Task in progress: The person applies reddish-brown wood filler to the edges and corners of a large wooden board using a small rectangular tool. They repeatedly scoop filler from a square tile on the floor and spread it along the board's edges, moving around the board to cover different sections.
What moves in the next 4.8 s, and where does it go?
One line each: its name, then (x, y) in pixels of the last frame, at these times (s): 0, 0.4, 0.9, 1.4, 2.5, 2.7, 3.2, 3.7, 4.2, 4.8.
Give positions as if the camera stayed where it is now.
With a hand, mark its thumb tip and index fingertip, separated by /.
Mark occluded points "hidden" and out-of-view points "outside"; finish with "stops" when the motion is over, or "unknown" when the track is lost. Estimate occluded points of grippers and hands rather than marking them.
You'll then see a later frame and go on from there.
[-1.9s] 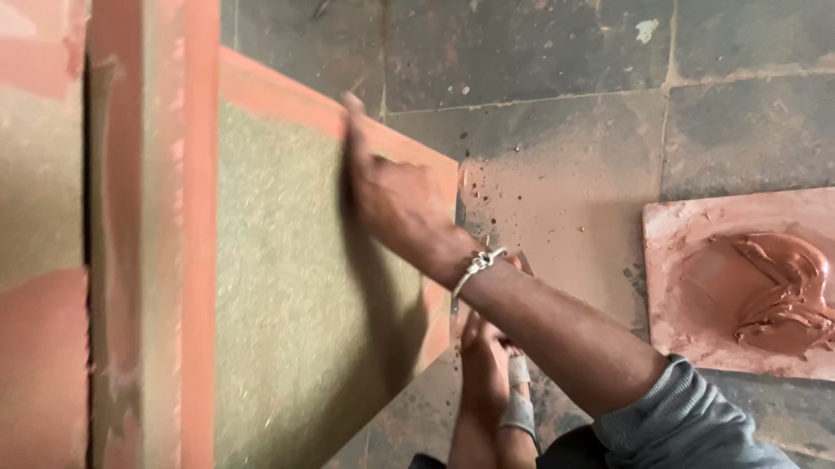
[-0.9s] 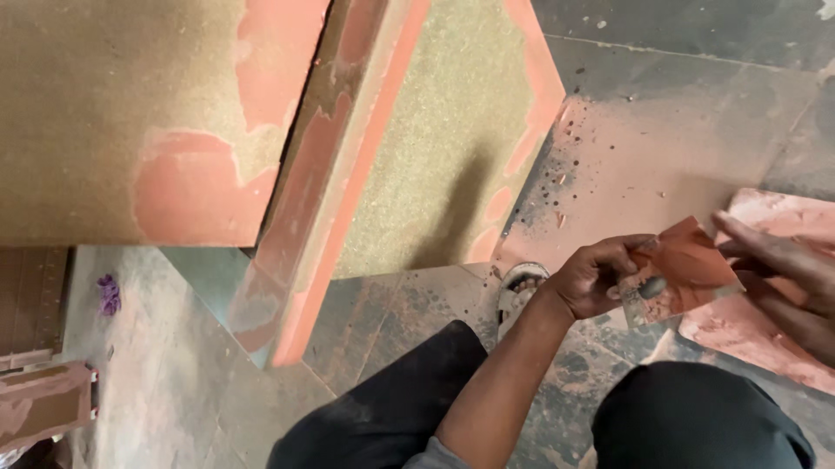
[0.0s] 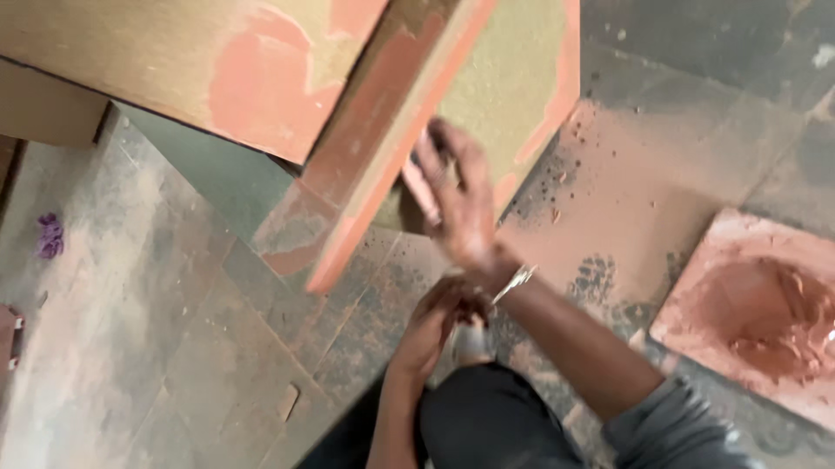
small rectangular putty scraper: (421, 176) (466, 115) (538, 227) (769, 366) (731, 297) (734, 280) (778, 115) outside outside outside
left hand: (456, 290)/(470, 285) (473, 280)/(486, 271) (530, 270)/(546, 264) (678, 356)/(682, 338) (515, 274)/(525, 266) (524, 272)/(537, 264) (504, 238)/(526, 230) (493, 221)/(529, 199) (485, 162)/(545, 150) (481, 171)/(550, 158)
right hand: (412, 185)/(412, 137) (474, 170)/(459, 120) (556, 260)/(537, 232) (776, 393)/(781, 364) (728, 295)/(747, 309) (727, 280)/(740, 292) (813, 149)/(800, 123) outside (563, 20)/outside outside

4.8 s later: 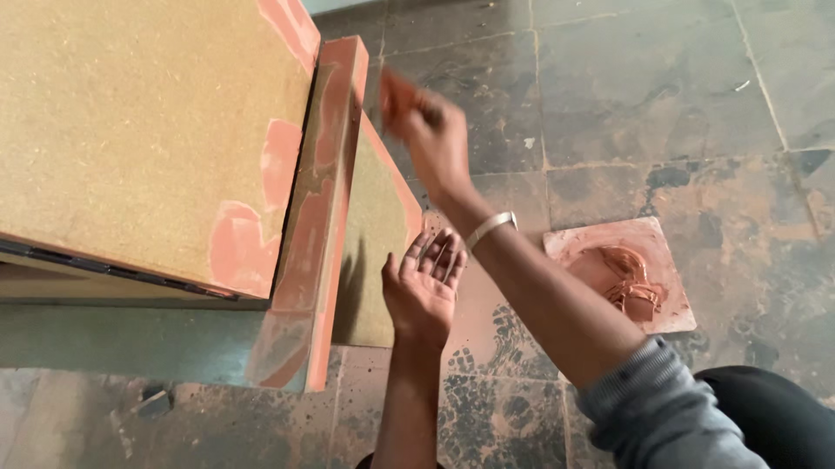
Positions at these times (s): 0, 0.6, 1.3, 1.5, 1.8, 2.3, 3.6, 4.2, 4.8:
small rectangular putty scraper: (398, 102) (402, 86) (381, 50) (383, 65) (390, 94) (408, 97) (379, 84) (380, 189) (368, 187)
left hand: (392, 254)/(427, 230) (396, 250)/(431, 231) (398, 250)/(436, 231) (387, 259)/(425, 237) (400, 240)/(435, 221) (395, 250)/(433, 229) (395, 250)/(432, 229) (410, 251)/(452, 230) (381, 310)/(410, 281)
right hand: (404, 111)/(392, 113) (396, 84)/(407, 112) (394, 64)/(384, 64) (391, 80)/(371, 69) (402, 109)/(385, 84) (403, 87)/(416, 126) (386, 92)/(372, 71) (388, 202)/(378, 200) (372, 191)/(361, 173)

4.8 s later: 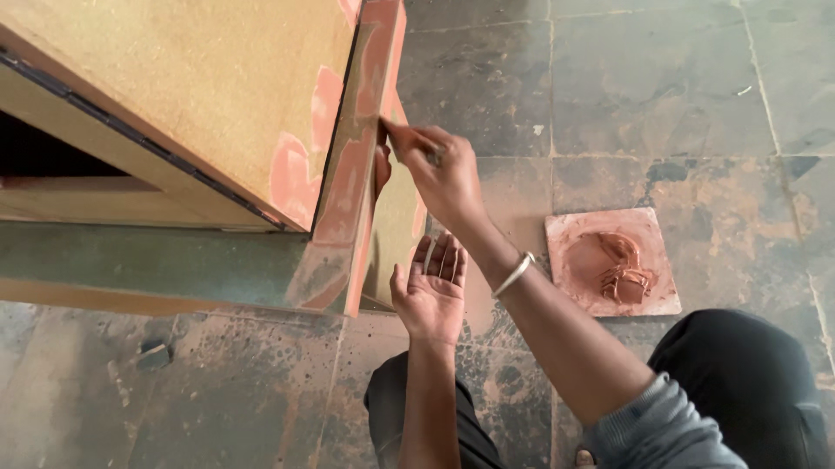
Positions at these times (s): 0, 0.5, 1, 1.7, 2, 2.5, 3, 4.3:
small rectangular putty scraper: (403, 141) (400, 218) (394, 206) (384, 250) (408, 247) (377, 323) (382, 233) (415, 34)
left hand: (399, 263)/(427, 239) (411, 234)/(407, 226) (414, 243)/(441, 223) (418, 233)/(447, 214) (417, 244)/(443, 223) (427, 245)/(456, 225) (415, 253)/(442, 225) (420, 273)/(458, 249)
right hand: (407, 144)/(397, 127) (408, 249)/(398, 222) (406, 229)/(392, 196) (384, 285)/(385, 269) (420, 277)/(412, 237) (405, 350)/(375, 313) (380, 232)/(383, 224) (415, 61)/(407, 60)

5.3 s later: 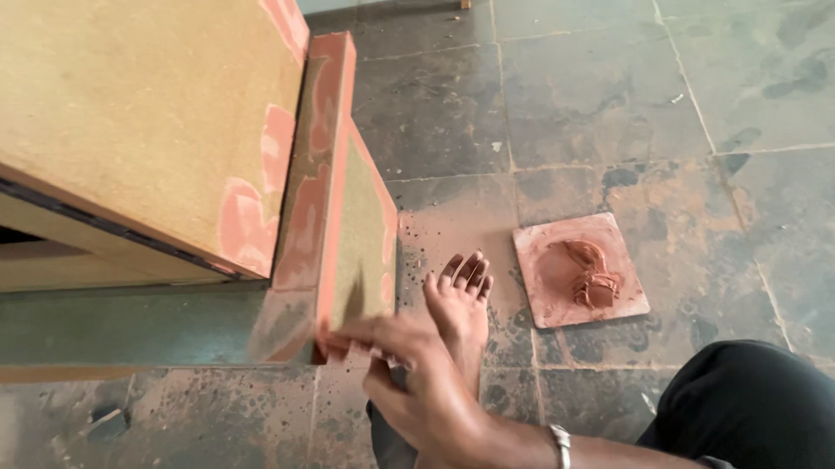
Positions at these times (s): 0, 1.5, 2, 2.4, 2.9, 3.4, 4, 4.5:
small rectangular putty scraper: (344, 345) (675, 263) outside hidden hidden hidden hidden hidden
square tile with reddish filler: (579, 270) (594, 249) (680, 308) hidden hidden hidden hidden hidden
left hand: (430, 275)/(461, 255) (597, 280)/(597, 288) (728, 437)/(712, 456) unknown
right hand: (372, 363)/(339, 329) (687, 260)/(684, 265) outside unknown

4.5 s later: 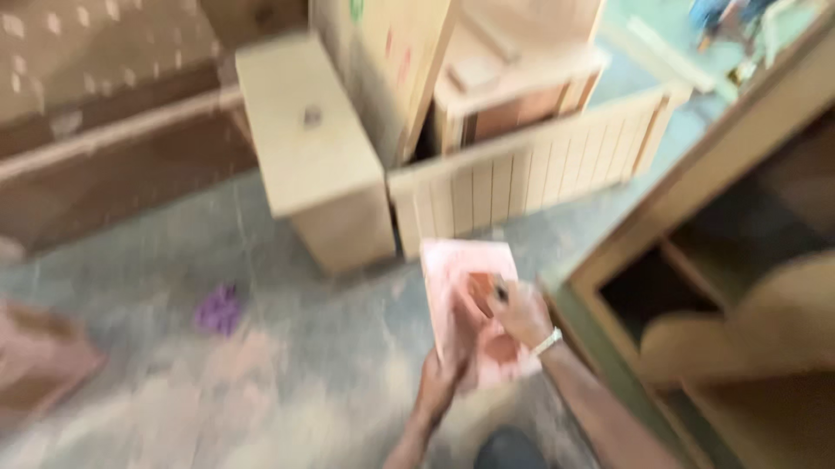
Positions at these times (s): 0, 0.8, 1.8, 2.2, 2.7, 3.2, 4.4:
small rectangular putty scraper: (484, 292) (504, 72) (496, 26) (488, 35) (491, 74) (491, 64) (504, 57)
square tile with reddish filler: (478, 310) (508, 46) (508, 18) (501, 38) (498, 39) (503, 38) (511, 40)
left hand: (458, 351)/(461, 347) (496, 94)/(494, 94) (513, 58)/(510, 63) (504, 81)/(496, 90) (501, 81)/(495, 89) (502, 82)/(490, 92) (522, 93)/(506, 101)
right hand: (489, 294)/(491, 290) (510, 72)/(517, 79) (499, 32)/(502, 34) (486, 33)/(487, 40) (491, 70)/(490, 70) (491, 58)/(496, 60) (506, 58)/(503, 61)

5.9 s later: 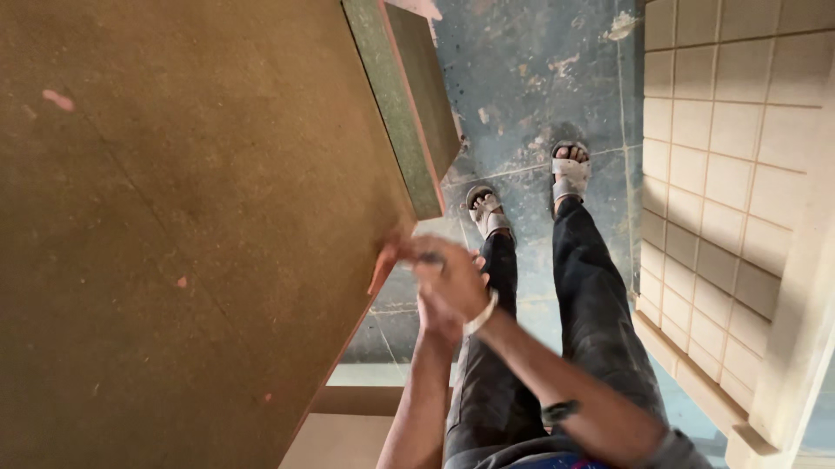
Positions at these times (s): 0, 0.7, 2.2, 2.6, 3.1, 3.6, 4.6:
small rectangular putty scraper: (407, 253) (422, 264) (434, 222) (430, 225) (376, 318) (366, 352) (355, 378)
left hand: (425, 266)/(458, 252) (438, 266)/(461, 254) (444, 274)/(468, 261) (442, 257)/(470, 246) (433, 268)/(462, 256) (421, 293)/(452, 273) (405, 320)/(436, 301)
right hand: (414, 262)/(399, 248) (436, 270)/(449, 240) (439, 236)/(427, 217) (439, 238)/(424, 217) (408, 329)/(381, 309) (397, 362)/(382, 341) (395, 343)/(411, 314)

